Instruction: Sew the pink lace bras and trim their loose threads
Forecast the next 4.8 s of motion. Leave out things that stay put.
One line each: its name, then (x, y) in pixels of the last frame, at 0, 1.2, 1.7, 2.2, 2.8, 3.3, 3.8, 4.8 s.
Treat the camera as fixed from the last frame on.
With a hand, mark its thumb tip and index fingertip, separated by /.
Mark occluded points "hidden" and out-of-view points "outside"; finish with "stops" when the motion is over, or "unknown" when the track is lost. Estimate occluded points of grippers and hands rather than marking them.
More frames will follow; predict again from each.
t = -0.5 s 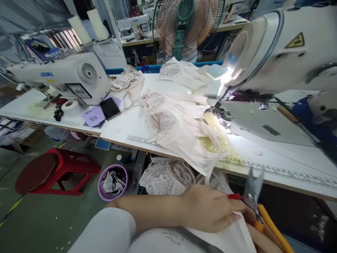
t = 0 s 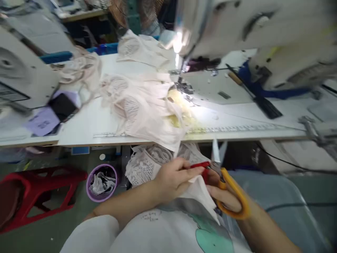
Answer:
orange and red handled scissors: (220, 176) (205, 169) hidden hidden (234, 179) (222, 186) (206, 188) (219, 199)
pale pink lace bra: (190, 188) (156, 173) (176, 168) (186, 182) (186, 182) (176, 180) (176, 182) (181, 185)
left hand: (192, 182)/(205, 173) (210, 193)/(205, 189) (194, 173)/(185, 163) (191, 182)/(186, 181) (187, 175)/(182, 182) (177, 188)/(181, 173) (182, 177)/(179, 182) (194, 181)/(187, 185)
right hand: (201, 187)/(200, 180) (198, 173)/(202, 170) unknown

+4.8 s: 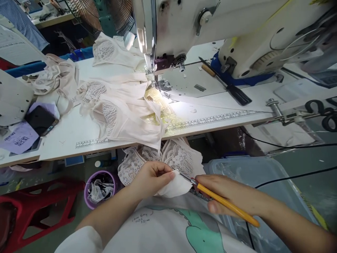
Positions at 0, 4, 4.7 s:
orange and red handled scissors: (203, 188) (217, 196) (198, 166)
pale pink lace bra: (125, 121) (153, 184) (157, 192)
right hand: (208, 206)/(208, 196) (197, 201)/(203, 199) (198, 180)/(207, 172)

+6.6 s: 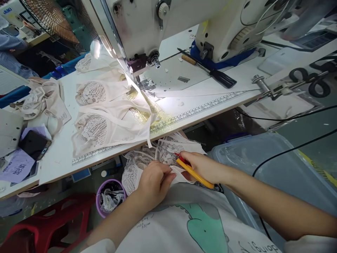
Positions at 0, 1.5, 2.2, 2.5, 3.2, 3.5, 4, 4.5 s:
orange and red handled scissors: (185, 165) (209, 173) (197, 174) (195, 177) (193, 180) (203, 180) (203, 185) (202, 185)
pale pink lace bra: (176, 177) (173, 179) (167, 182) (175, 184) (168, 183) stops
left hand: (172, 173)/(171, 174) (169, 171)/(167, 175) (158, 175)/(157, 174) (182, 180)/(183, 179) (171, 175)/(170, 176) (174, 174)/(170, 177) (177, 172)/(171, 177) (177, 171)/(170, 176)
right hand: (183, 175)/(187, 168) (192, 173)/(196, 174) (182, 177)/(188, 177) (181, 179)/(190, 180) (180, 182)/(186, 177) (205, 196)/(203, 191) (202, 202)/(212, 194) (199, 200)/(214, 193)

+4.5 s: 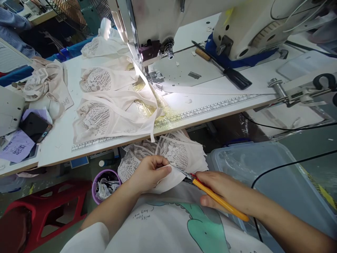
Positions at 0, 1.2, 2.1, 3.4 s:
orange and red handled scissors: (199, 184) (192, 178) (189, 181) (189, 170)
pale pink lace bra: (167, 179) (163, 180) (165, 177) (162, 171)
left hand: (176, 168)/(168, 172) (165, 169)/(159, 170) (161, 166)/(158, 167) (162, 164)/(158, 166)
right hand: (194, 198)/(209, 193) (184, 193)/(195, 179) (182, 187)/(198, 186) (173, 165)/(177, 167)

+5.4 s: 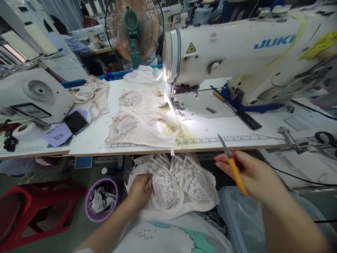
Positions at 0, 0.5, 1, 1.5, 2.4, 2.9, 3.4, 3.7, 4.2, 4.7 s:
orange and red handled scissors: (232, 162) (192, 132) (239, 183) (232, 217) (204, 174) (202, 172) (193, 176) (187, 178) (187, 184) (210, 190)
pale pink lace bra: (171, 190) (160, 184) (160, 184) hidden hidden hidden hidden hidden hidden hidden
pale pink lace bra: (140, 129) (140, 132) (148, 152) (160, 188) (160, 197) (159, 196) (170, 192) (178, 200) (179, 197) (177, 189)
left hand: (149, 186)/(151, 175) (138, 163)/(141, 160) unknown
right hand: (221, 169)/(223, 164) (176, 135)/(184, 136) (207, 188)/(211, 191) (208, 208)/(217, 212) (204, 190)/(214, 182) (203, 188)/(212, 176) unknown

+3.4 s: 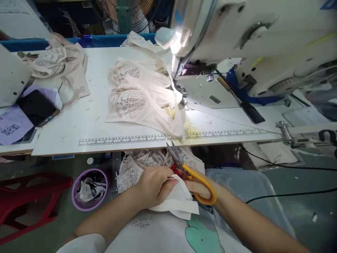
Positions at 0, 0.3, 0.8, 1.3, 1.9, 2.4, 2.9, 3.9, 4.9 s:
orange and red handled scissors: (191, 170) (185, 173) (182, 176) (206, 183) (211, 179) (205, 181) (189, 188) (205, 198) hidden
pale pink lace bra: (174, 197) (171, 199) (169, 193) (168, 185) (176, 186) (168, 184) (167, 190) stops
left hand: (173, 180)/(174, 181) (171, 186)/(174, 186) (175, 185)/(176, 190) (171, 173)/(161, 161) (175, 175)/(170, 178) (162, 175)/(159, 175) (174, 182)/(171, 185) (181, 182)/(171, 185) (177, 178)/(169, 182)

